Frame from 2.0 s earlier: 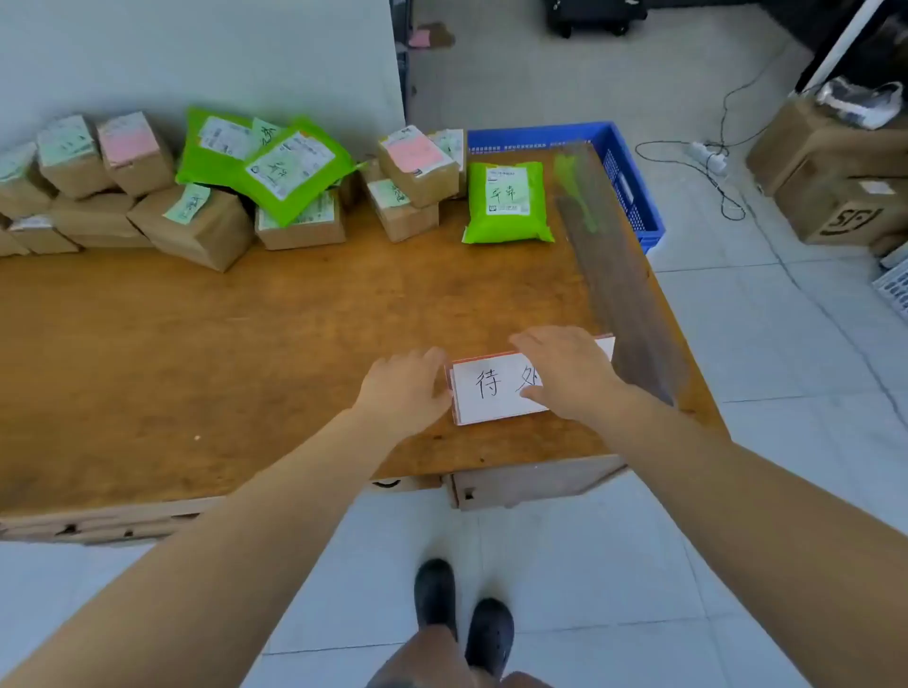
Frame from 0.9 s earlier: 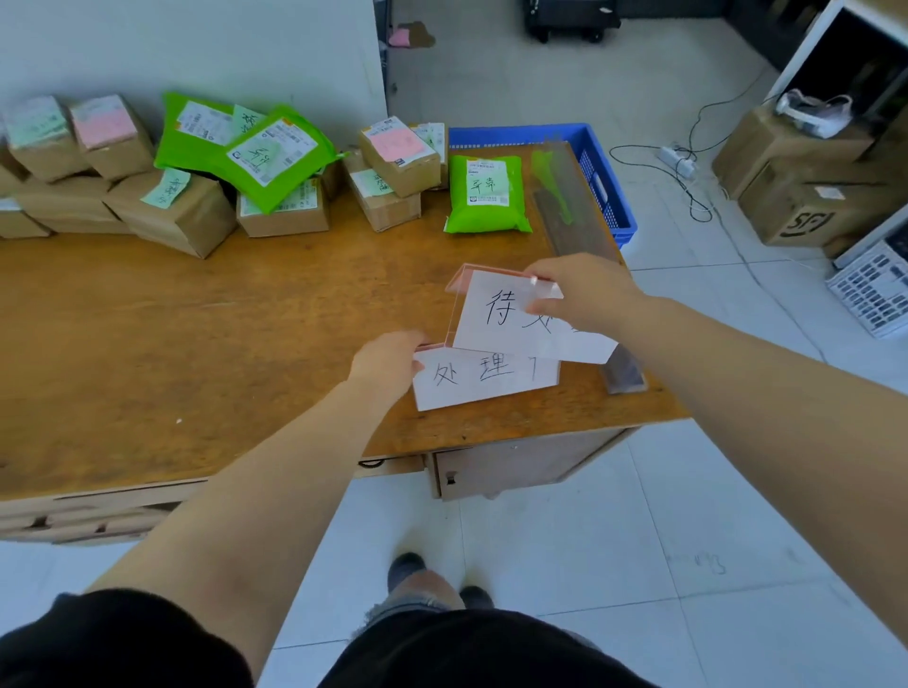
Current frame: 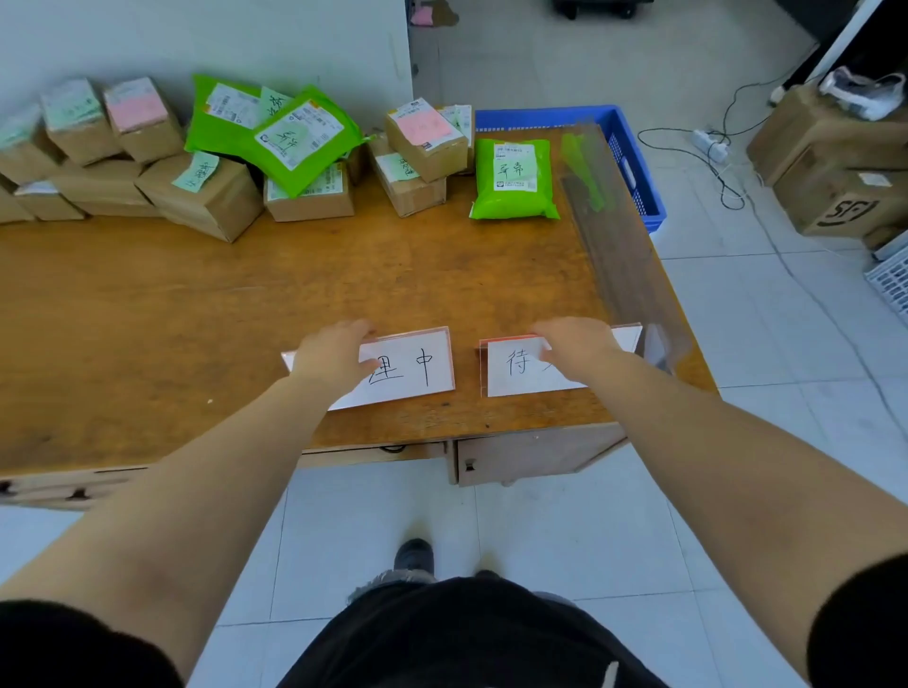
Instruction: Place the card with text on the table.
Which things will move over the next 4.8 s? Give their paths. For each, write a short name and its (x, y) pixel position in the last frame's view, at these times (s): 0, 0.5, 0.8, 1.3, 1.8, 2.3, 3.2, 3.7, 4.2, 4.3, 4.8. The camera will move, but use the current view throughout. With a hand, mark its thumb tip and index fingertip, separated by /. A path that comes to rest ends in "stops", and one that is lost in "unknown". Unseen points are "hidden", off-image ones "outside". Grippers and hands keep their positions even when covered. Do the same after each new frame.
white sign card reading 处理中: (372, 369) (365, 375) (358, 378) (354, 376) (369, 321) (323, 341) (317, 375) (273, 382) (243, 387) (240, 390) (221, 386)
white sign card reading 已完成: hidden hidden hidden hidden (347, 381) (230, 381) (132, 385) (63, 401) (5, 411) (0, 413) outside
left hand: (376, 353)/(371, 323) (358, 360)/(362, 329) (311, 365)/(300, 322) (276, 380)/(274, 339) (300, 366)/(302, 344) (153, 365)/(175, 349) (149, 364)/(172, 347) (84, 376)/(111, 359) (26, 384)/(57, 368) (16, 385)/(51, 370) (8, 396)/(30, 362)
right hand: (549, 345)/(538, 331) (485, 341)/(484, 292) (364, 360)/(356, 308) (343, 365)/(340, 339) (367, 308)/(369, 279) (322, 325)/(322, 305) (337, 359)/(323, 345) (297, 365)/(286, 353) (239, 378)/(230, 358) (240, 373)/(228, 356) (143, 382)/(153, 332)

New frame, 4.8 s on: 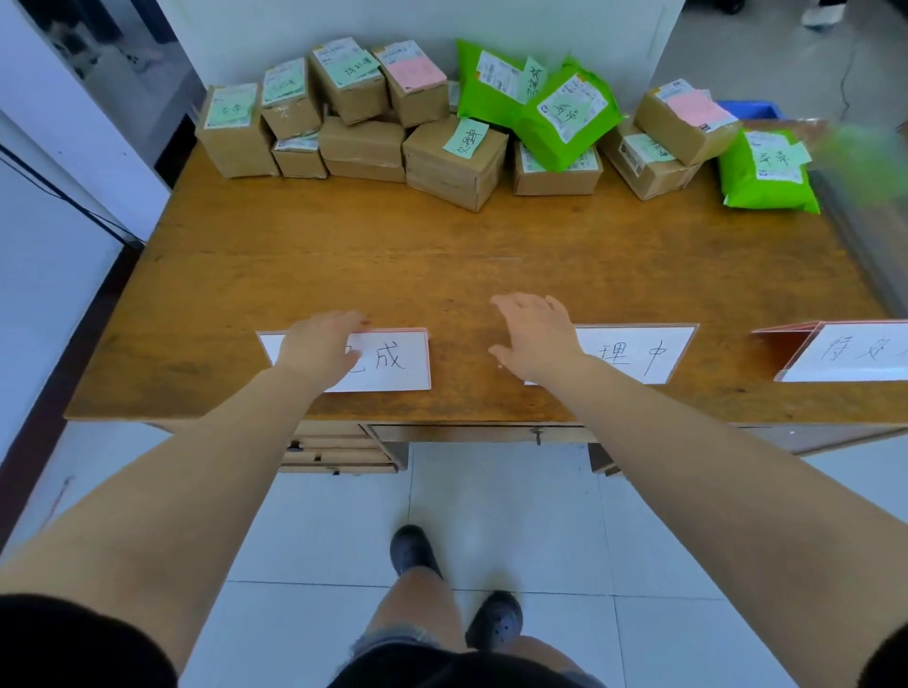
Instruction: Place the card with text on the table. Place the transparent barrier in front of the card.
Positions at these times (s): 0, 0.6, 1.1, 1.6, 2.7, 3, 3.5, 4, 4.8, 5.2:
white sign card reading 已完成: (348, 360) (336, 357) (383, 294) (367, 297) (378, 345) (377, 346) (410, 349) stops
white sign card reading 异常: hidden hidden (358, 359) (288, 350) (185, 352) stops
clear plastic divider with dark strip: (868, 227) (868, 227) (868, 227) (868, 227) (868, 227) (868, 227) (868, 227) (868, 227) (889, 263) (857, 277)
left hand: (355, 343)/(364, 312) (282, 344)/(283, 307) (308, 333)/(307, 308) (218, 323)/(245, 313) (223, 337)/(230, 315) (282, 322)/(282, 292) (499, 264)/(501, 230) (841, 281)/(843, 243) outside outside
right hand: (492, 341)/(493, 293) (341, 332)/(344, 329) (390, 267)/(391, 246) (374, 271)/(373, 252) (378, 322)/(377, 314) (392, 327)/(373, 308) (554, 269)/(568, 223) outside outside outside

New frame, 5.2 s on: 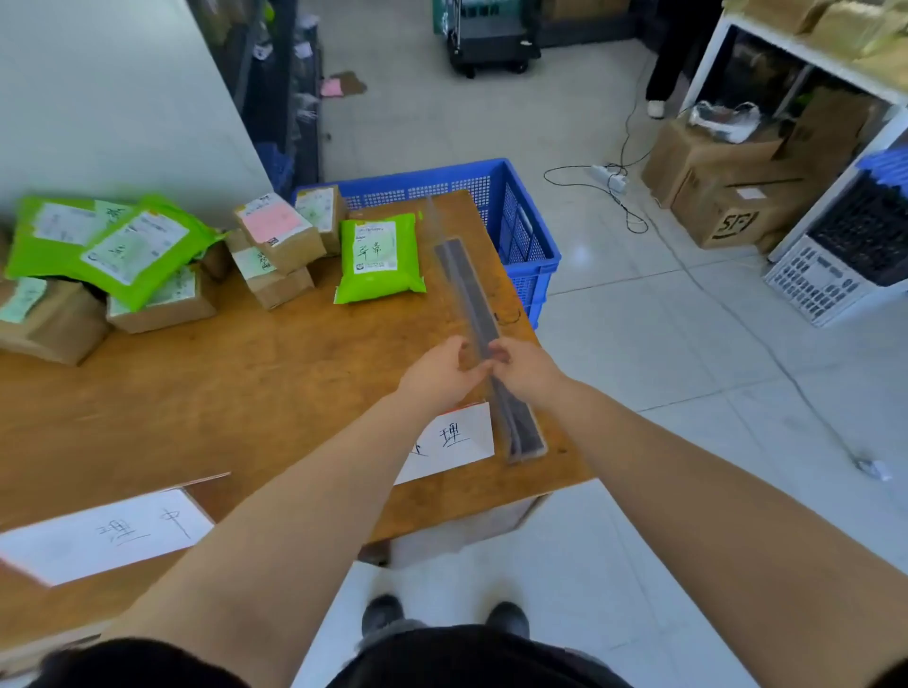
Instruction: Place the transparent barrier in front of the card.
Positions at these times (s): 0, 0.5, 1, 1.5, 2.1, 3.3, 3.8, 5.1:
clear plastic divider with dark strip: hidden hidden hidden hidden hidden (189, 376) (245, 409) (229, 418)
clear plastic divider with dark strip: (485, 340) (487, 342) (496, 336) (519, 294) (196, 329) (81, 381) (117, 377) (28, 419)
stack of clear plastic dividers: hidden hidden hidden (485, 347) (479, 305) stops
left hand: (492, 360)/(465, 340) (493, 371)/(468, 336) (499, 377)/(481, 351) (500, 361)/(477, 333) (154, 402)/(189, 399) (23, 450)/(36, 437) (59, 435)/(71, 424) outside
right hand: (490, 361)/(489, 345) (497, 353)/(500, 344) (528, 345)/(522, 345) (558, 304)/(557, 300) (185, 405)/(202, 449) (182, 376)/(191, 376) (239, 438)/(245, 425) outside

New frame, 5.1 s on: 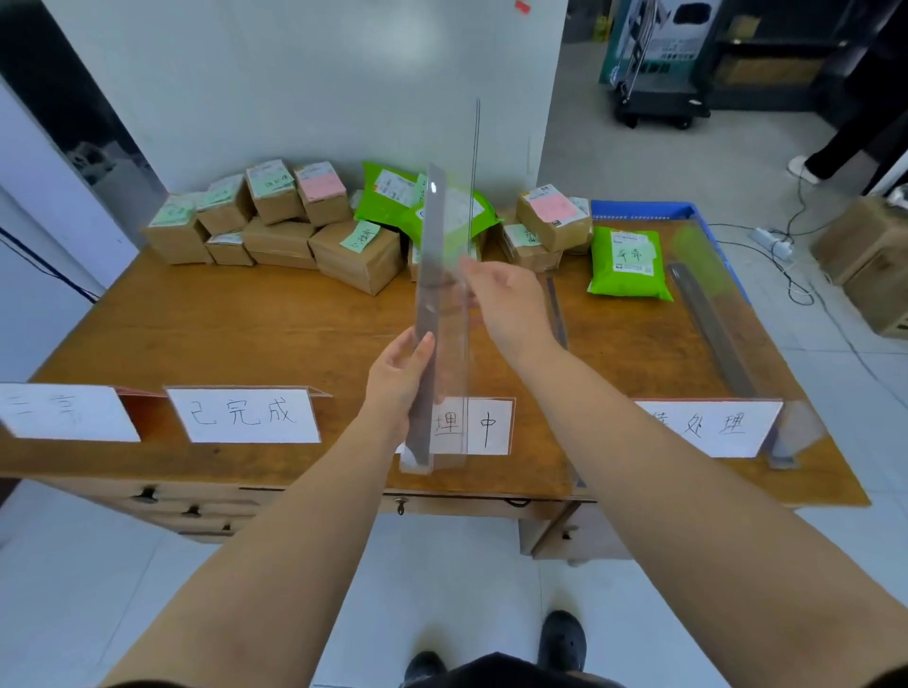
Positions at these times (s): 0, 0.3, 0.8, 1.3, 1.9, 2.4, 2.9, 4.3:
clear plastic divider with dark strip: hidden (371, 315) (314, 296) (344, 347) (328, 391) (361, 381) stops
clear plastic divider with dark strip: (437, 315) (344, 322) (245, 302) (232, 286) (221, 304) (219, 306) (229, 303) (171, 359)
left hand: (434, 333)/(425, 332) (348, 341)/(336, 332) (245, 340)/(236, 336) (222, 309)/(220, 310) (193, 321)/(209, 319) (194, 330)/(203, 324) (207, 326)/(215, 323) (124, 352)/(160, 335)
right hand: (461, 262)/(459, 295) (381, 314)/(381, 326) (340, 260)/(324, 279) (350, 306)/(348, 320) (324, 352)/(316, 365) (345, 353)/(349, 350) (318, 319)/(354, 297) (153, 325)/(167, 338)

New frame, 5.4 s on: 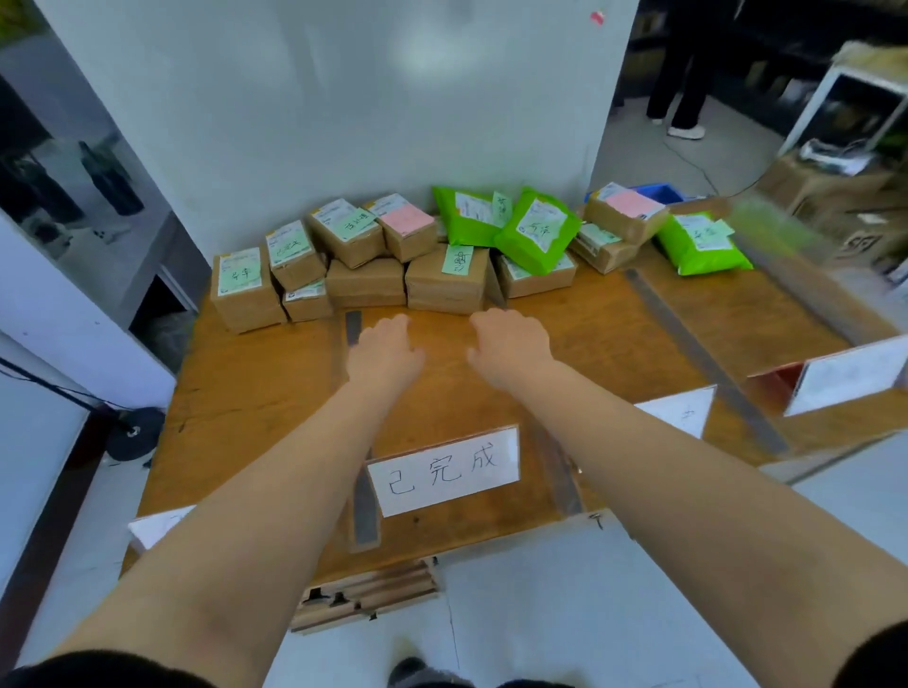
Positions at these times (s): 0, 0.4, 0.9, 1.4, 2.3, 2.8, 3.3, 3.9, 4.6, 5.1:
stack of clear plastic dividers: (809, 277) (809, 277) (809, 277) (821, 293) (825, 224) (650, 268) (597, 296) (598, 275) (549, 328) (530, 346)
left hand: (415, 343)/(406, 317) (685, 310)/(670, 279) (840, 283)/(823, 263) (872, 294)/(846, 284) outside (785, 250)/(758, 244) (685, 280)/(677, 275) (689, 242)/(645, 231) (571, 317)/(559, 309) (562, 322)/(579, 312)
right hand: (467, 337)/(475, 325) (758, 304)/(760, 281) outside (885, 297)/(885, 291) outside (907, 199)/(889, 202) (794, 219)/(810, 189) (701, 210)/(704, 197) (624, 254)/(643, 249) (654, 245)/(663, 257)

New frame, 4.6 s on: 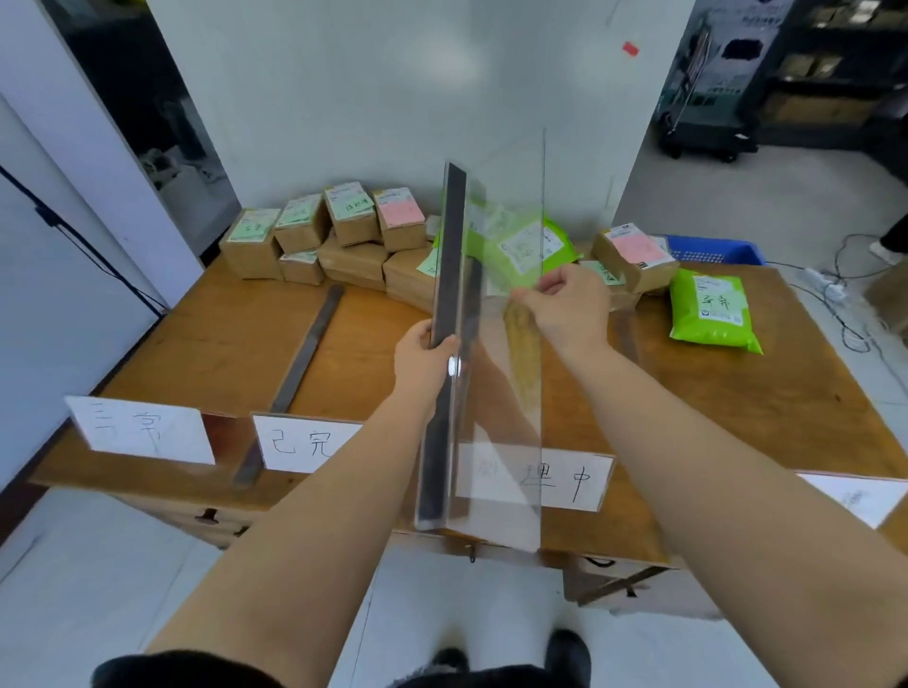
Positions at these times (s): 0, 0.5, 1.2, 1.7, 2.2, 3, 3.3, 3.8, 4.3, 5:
clear plastic divider with dark strip: hidden (493, 370) (694, 409) (660, 440) (647, 436) (638, 432) (637, 433) (640, 435) (669, 482) (669, 482)
stack of clear plastic dividers: (471, 348) (442, 362) (494, 379) (511, 380) (519, 374) (533, 363) (544, 368) (538, 385) (530, 390) (370, 344)
left hand: (452, 336)/(450, 326) (432, 337)/(456, 333) (466, 351)/(471, 355) (487, 350)/(496, 360) (502, 344)/(509, 353) (515, 334)/(517, 344) (524, 337)/(528, 348) (519, 359)/(521, 370) (498, 369)/(510, 379) (335, 313)/(361, 334)
right hand: (512, 287)/(534, 287) (531, 284)/(527, 298) (749, 301)/(742, 313) (689, 343)/(681, 365) (668, 374)/(667, 378) (658, 405)/(666, 390) (658, 419)/(663, 397) (666, 422)/(674, 390) (574, 320)/(591, 321) (428, 284)/(416, 307)

